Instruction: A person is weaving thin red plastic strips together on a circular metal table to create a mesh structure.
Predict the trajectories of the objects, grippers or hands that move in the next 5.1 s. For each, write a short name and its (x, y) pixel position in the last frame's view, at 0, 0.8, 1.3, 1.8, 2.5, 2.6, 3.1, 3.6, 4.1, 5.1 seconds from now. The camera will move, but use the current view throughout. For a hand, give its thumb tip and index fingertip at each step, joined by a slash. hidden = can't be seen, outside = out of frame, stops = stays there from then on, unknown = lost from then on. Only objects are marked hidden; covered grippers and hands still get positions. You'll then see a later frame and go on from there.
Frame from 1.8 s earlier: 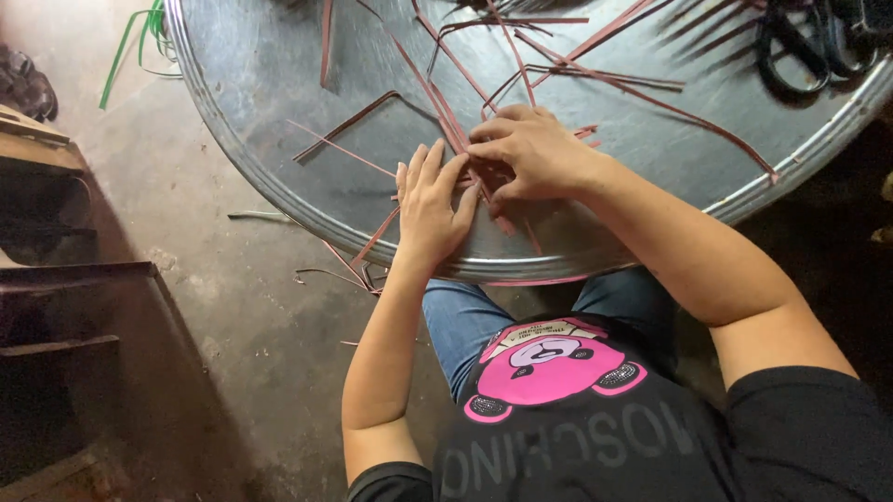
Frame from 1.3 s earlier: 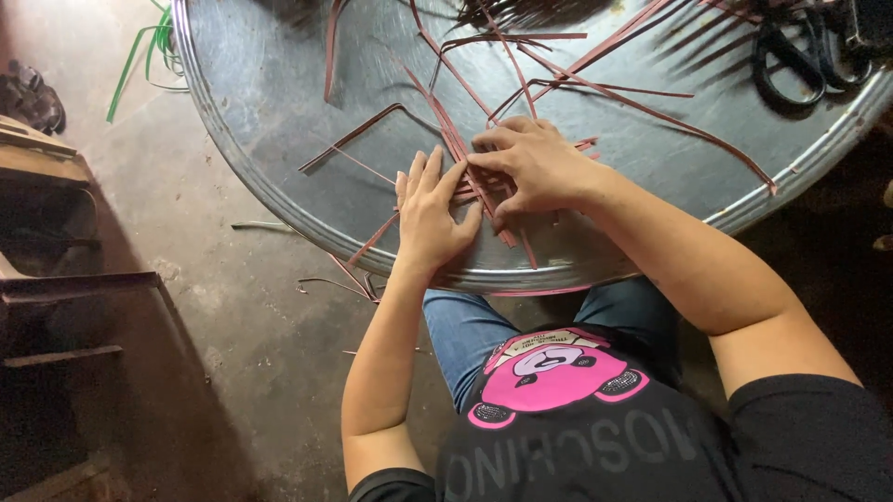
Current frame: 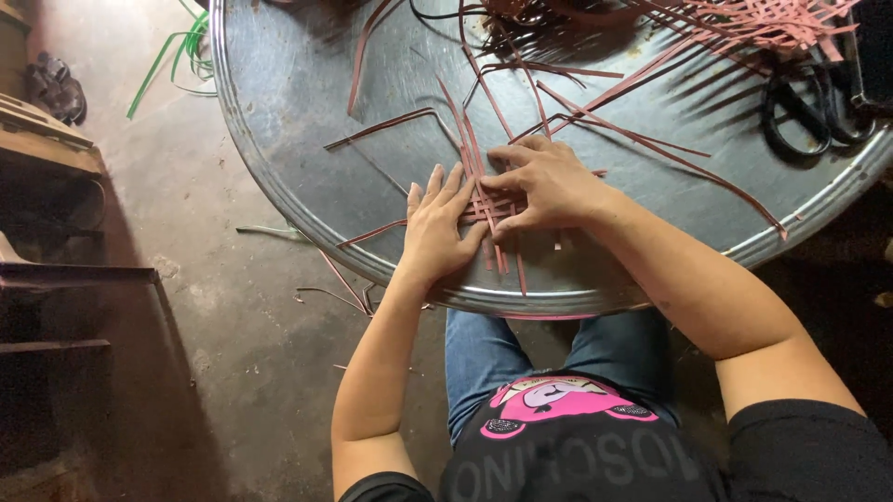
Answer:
left hand: (483, 230)/(475, 179) (488, 227)/(479, 176) (493, 227)/(480, 178) (491, 227)/(481, 178) (495, 225)/(480, 176) (495, 225)/(479, 176) (497, 224)/(482, 176) (495, 223)/(493, 186) (497, 226)/(490, 179) (495, 226)/(496, 186)
right hand: (497, 236)/(482, 187) (494, 242)/(478, 173) (501, 232)/(480, 175) (499, 234)/(478, 172) (502, 253)/(485, 181) (501, 257)/(483, 183) (517, 224)/(508, 169) (519, 235)/(515, 174) (510, 236)/(502, 176) (505, 242)/(486, 166)

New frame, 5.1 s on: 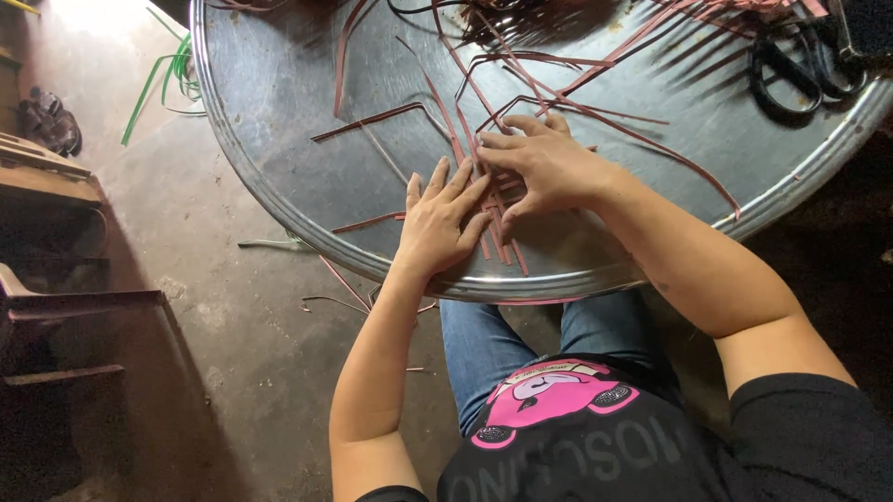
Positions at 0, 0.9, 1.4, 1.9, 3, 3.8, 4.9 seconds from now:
thin red plastic strip: (537, 95) (537, 95) (537, 95) (537, 95) (537, 95) (537, 95) (548, 123)
left hand: (492, 216)/(489, 176) (491, 214)/(497, 185) (491, 215)/(499, 188) (492, 215)/(499, 188) (491, 211)/(499, 187) (489, 216)/(507, 190) (504, 221)/(507, 190)
right hand: (503, 231)/(477, 157) (497, 223)/(476, 144) (560, 200)/(534, 158) (533, 223)/(509, 160) (513, 238)/(493, 173) (547, 162)/(544, 114) (579, 204)/(579, 201)

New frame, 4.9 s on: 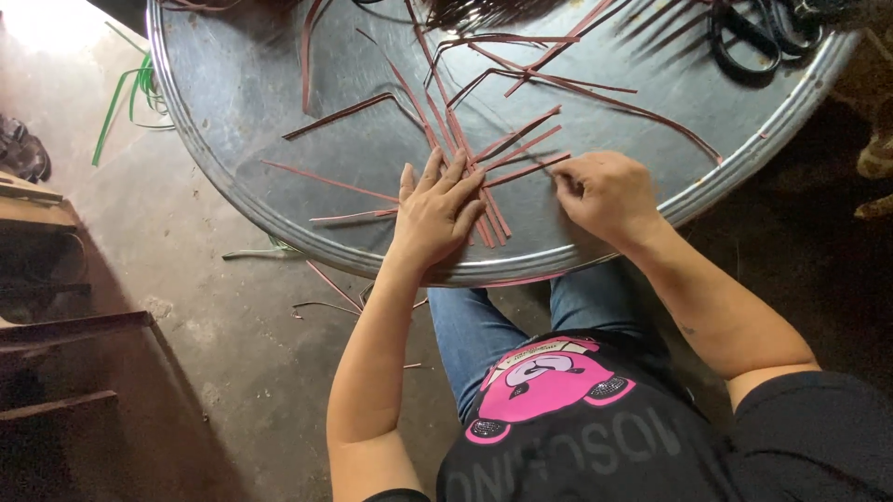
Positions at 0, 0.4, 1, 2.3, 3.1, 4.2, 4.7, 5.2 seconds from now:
thin red plastic strip: (513, 95) (483, 111) (481, 112) (470, 107) (465, 105) (463, 108) (467, 113) (468, 121)
right hand: (556, 180)/(555, 177) (513, 237)/(513, 235) (519, 197)/(500, 150) (508, 200)/(487, 144) (504, 203)/(485, 147) (497, 208)/(487, 151) (495, 207)/(492, 151) (493, 217)/(487, 155)

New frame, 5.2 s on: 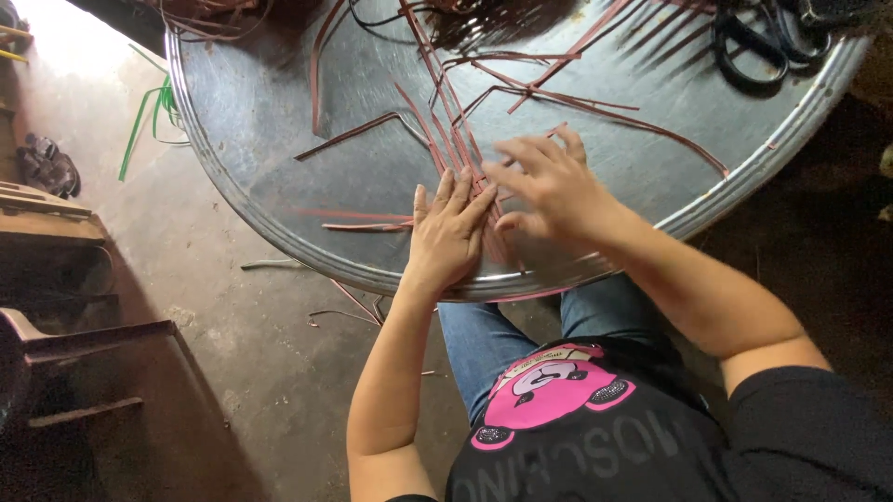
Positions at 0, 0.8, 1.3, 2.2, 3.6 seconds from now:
long curved red plastic strip: (625, 119) (625, 119) (625, 119) (611, 130) (588, 155)
right hand: (494, 236)/(487, 175) outside (575, 118)/(578, 117) (624, 110)/(617, 108) (570, 148)/(571, 135)

